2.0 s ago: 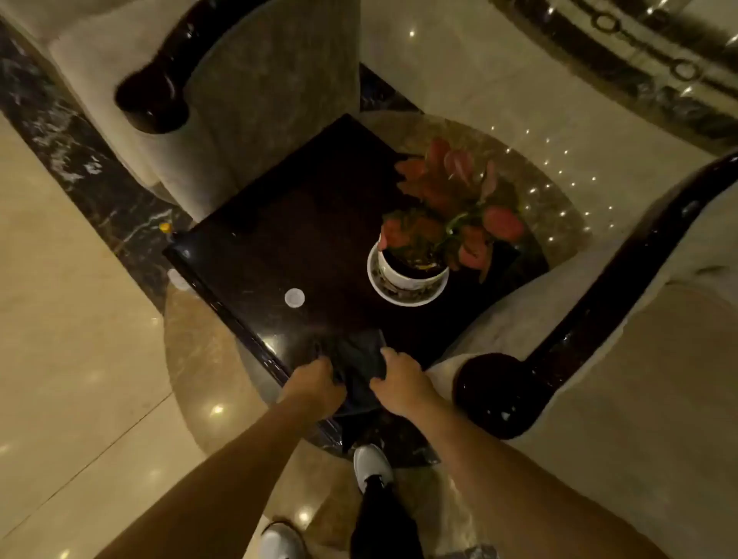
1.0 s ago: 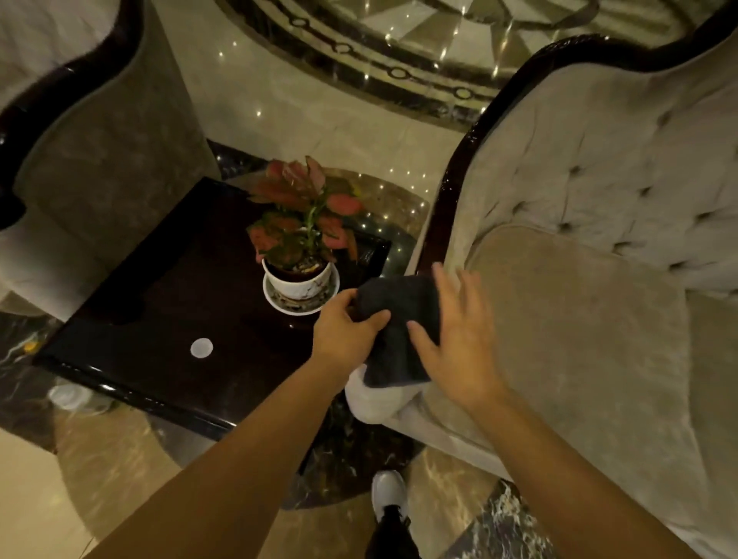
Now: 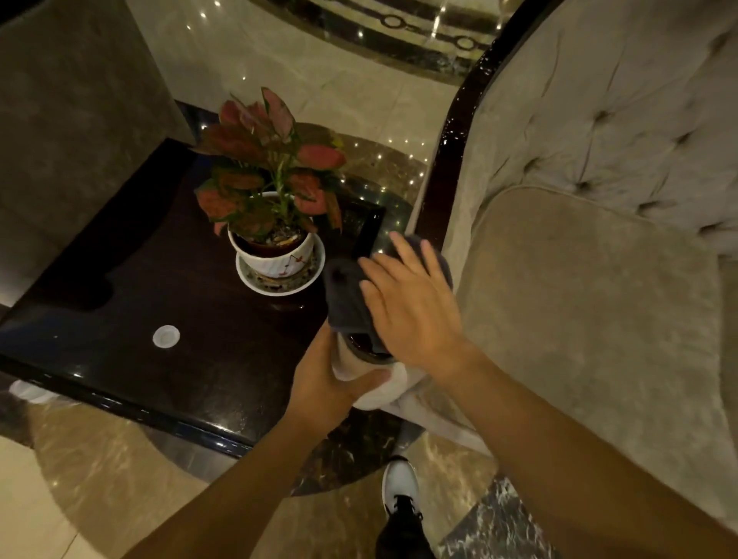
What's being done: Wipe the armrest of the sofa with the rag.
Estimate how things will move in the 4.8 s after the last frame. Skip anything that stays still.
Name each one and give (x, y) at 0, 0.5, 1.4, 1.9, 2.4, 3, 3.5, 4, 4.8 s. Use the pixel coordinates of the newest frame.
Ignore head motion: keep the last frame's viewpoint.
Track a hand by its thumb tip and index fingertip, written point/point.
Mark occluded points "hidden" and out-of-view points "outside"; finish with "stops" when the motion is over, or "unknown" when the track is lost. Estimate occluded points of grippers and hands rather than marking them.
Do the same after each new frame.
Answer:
dark gray rag: (375, 288) (391, 300) (468, 98) outside outside outside outside outside outside
left hand: (390, 376)/(353, 315) (340, 362)/(345, 297) (469, 178)/(432, 135) (522, 45)/(486, 17) outside outside outside outside outside
right hand: (365, 283)/(361, 262) (397, 301)/(394, 270) (452, 93)/(454, 109) (515, 1)/(521, 8) outside outside outside outside outside

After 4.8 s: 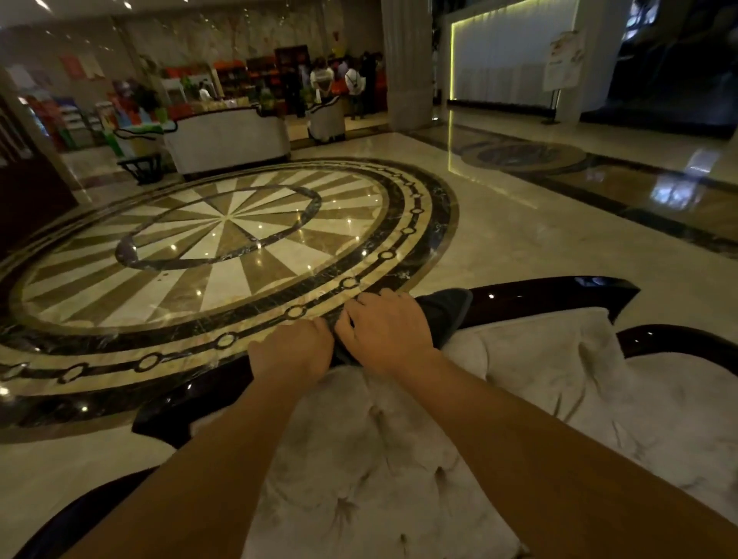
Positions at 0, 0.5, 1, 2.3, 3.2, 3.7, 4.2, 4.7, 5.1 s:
dark gray rag: (424, 319) (631, 285) (661, 320) outside outside outside outside outside hidden
left hand: (318, 335)/(313, 334) (539, 282)/(522, 281) (644, 303)/(624, 310) outside outside outside outside outside unknown
right hand: (344, 310)/(356, 324) (555, 267)/(556, 280) (604, 334)/(597, 322) outside outside outside outside outside unknown

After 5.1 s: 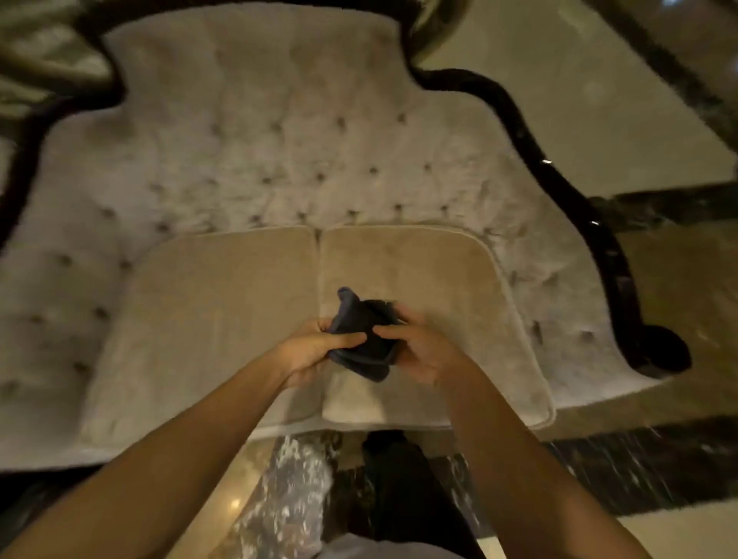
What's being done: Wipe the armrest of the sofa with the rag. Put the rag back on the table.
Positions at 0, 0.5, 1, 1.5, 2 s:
dark gray rag: (366, 334) outside outside outside outside
left hand: (367, 339)/(367, 333) outside outside outside outside
right hand: (370, 330)/(363, 310) (41, 505)/(32, 498) outside outside outside

